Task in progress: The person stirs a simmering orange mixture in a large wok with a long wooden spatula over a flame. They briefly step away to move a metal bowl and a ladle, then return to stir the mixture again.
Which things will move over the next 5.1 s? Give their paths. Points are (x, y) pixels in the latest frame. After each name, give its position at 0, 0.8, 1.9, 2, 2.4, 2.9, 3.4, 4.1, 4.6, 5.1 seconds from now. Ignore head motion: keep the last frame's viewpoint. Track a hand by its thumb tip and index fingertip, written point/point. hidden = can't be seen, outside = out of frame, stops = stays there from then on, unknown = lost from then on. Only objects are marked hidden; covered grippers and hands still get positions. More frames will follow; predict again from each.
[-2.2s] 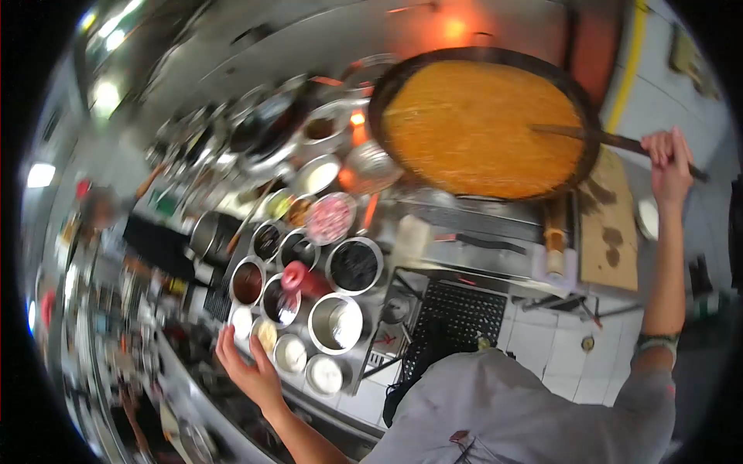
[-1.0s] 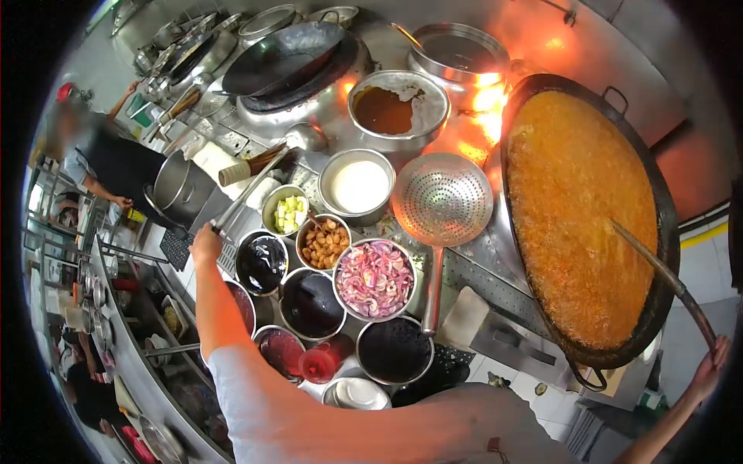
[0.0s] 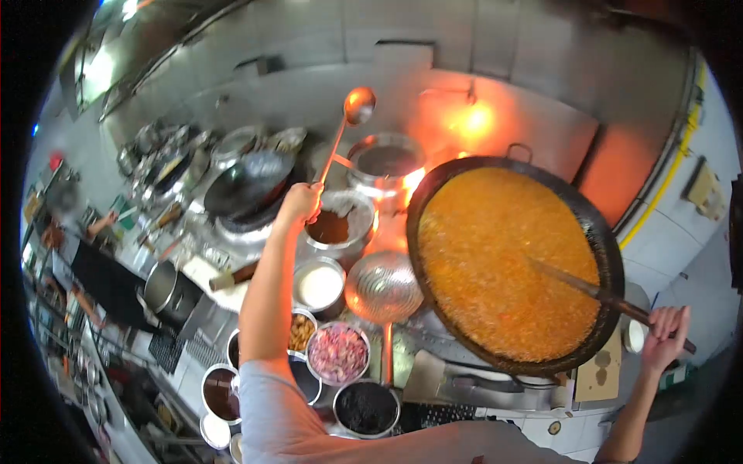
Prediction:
long wooden-handled spatula: (609, 300) (613, 315) (613, 329) (611, 327) (604, 320) (603, 312) (607, 316) (595, 296) (603, 280) (580, 269)
metal ladle with wooden handle: (336, 148) (409, 114) (403, 122) (387, 126) (380, 165) (404, 165) (401, 154) (228, 201) (245, 290) (249, 293)
left hand: (322, 184)/(322, 200) (388, 140)/(382, 148) (386, 151)/(378, 152) (371, 162)/(365, 164) (371, 193)/(371, 198) (396, 169)/(399, 173) (397, 170)/(397, 178) (210, 270)/(202, 252) (225, 326)/(222, 317) (218, 328)/(208, 310)
right hand: (687, 309)/(673, 332) (675, 338)/(659, 354) (671, 349)/(653, 365) (670, 347)/(653, 363) (667, 344)/(650, 361) (668, 340)/(651, 356) (667, 340)/(651, 356) (671, 317)/(660, 337) (684, 291)/(678, 314) (665, 290)/(657, 312)

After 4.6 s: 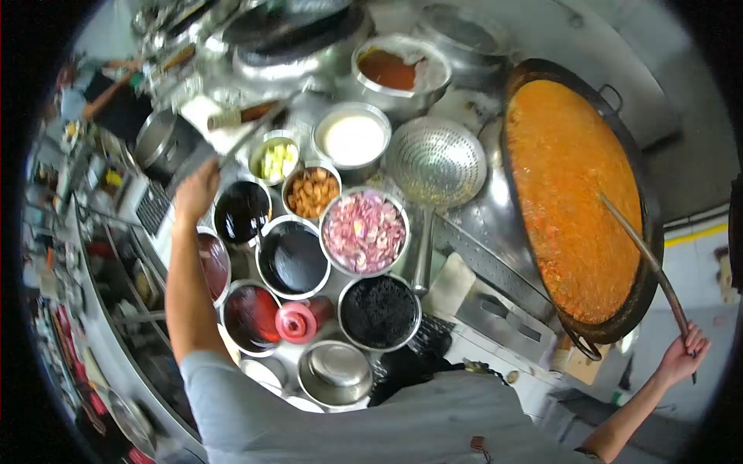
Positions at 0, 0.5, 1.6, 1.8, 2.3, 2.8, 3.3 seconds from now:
long wooden-handled spatula: (657, 273) (652, 249) (699, 348) (687, 351) (667, 342) (663, 311) (680, 319)
left hand: (216, 176)/(215, 164) (205, 179)/(197, 155) (480, 312)/(479, 320) (475, 314)/(475, 321) (421, 359)/(418, 354) (399, 411)/(388, 404) (236, 457)/(223, 456)

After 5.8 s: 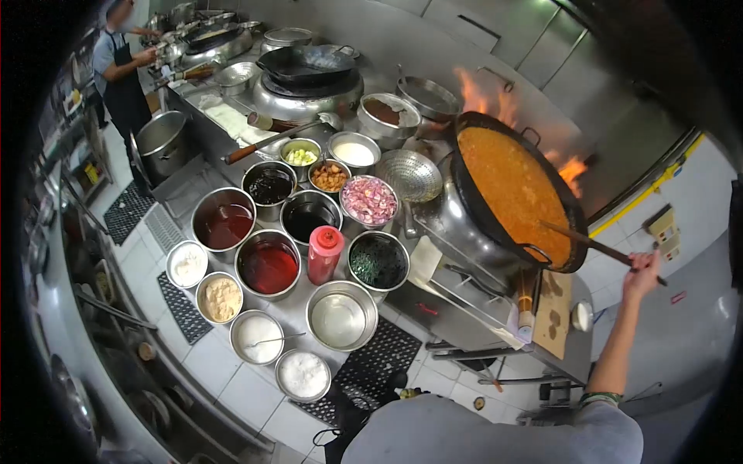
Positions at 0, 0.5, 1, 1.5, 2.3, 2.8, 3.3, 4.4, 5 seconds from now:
long wooden-handled spatula: hidden (607, 241) (586, 216) (556, 191) (602, 213) (604, 222) (578, 204) (632, 256) (649, 272)

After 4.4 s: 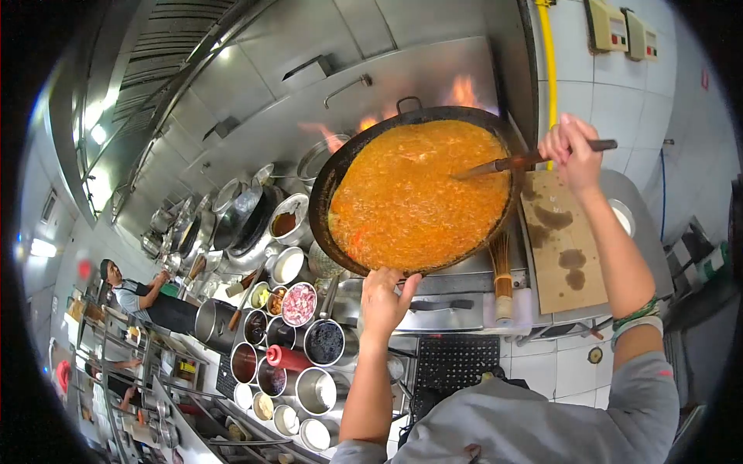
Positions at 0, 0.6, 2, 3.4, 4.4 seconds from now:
long wooden-handled spatula: (528, 160) (567, 165) (477, 172) (487, 170) (495, 160)
left hand: (416, 278)/(402, 281) (411, 285)/(397, 291) (415, 281)/(400, 279) (414, 281)/(400, 277) (405, 288)/(390, 281)
right hand: (566, 115)/(570, 147) (637, 54)/(651, 97) (517, 146)/(514, 172) (538, 124)/(537, 151) (556, 98)/(570, 123)

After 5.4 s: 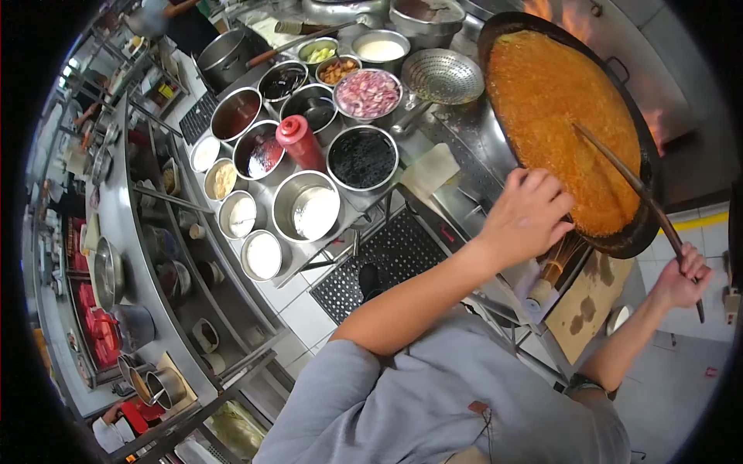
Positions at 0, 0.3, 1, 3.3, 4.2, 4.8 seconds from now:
long wooden-handled spatula: (648, 203) (636, 189) (663, 245) (676, 313) (650, 219) (696, 255)
left hand: (564, 230)/(570, 202) (515, 290)/(526, 267) (367, 312)/(361, 309) (101, 422)/(88, 410) (582, 236)/(585, 222) (570, 250)/(589, 234)
right hand: (711, 270)/(696, 281) (672, 247)/(654, 247) (696, 292)/(682, 301) unknown

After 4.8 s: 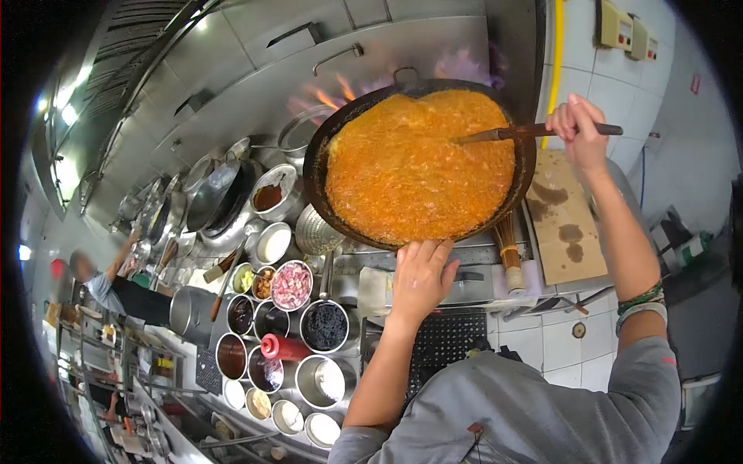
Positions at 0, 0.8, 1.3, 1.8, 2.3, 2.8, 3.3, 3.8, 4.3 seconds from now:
long wooden-handled spatula: (534, 131) (567, 121) (507, 136) (462, 156) (524, 131) (530, 139) (454, 147) (406, 158) (449, 146)
metal ladle with wooden handle: (230, 275) (230, 275) (230, 275) (230, 275) (230, 275) (230, 275) (230, 275) (230, 275) (224, 299)
left hand: (456, 263)/(451, 242) (443, 253)/(434, 234) (444, 248)/(434, 241) (445, 250)/(433, 245) (441, 253)/(425, 249) (438, 260)/(421, 242) (323, 316)/(307, 290) (227, 307)/(222, 296) (215, 311)/(216, 308)
right hand: (573, 96)/(577, 126) (634, 44)/(644, 73) (564, 107)/(557, 131) (474, 165)/(477, 177) (579, 104)/(577, 128) (634, 34)/(649, 65) (561, 51)/(570, 88) (468, 113)/(474, 144) (519, 104)/(520, 133)

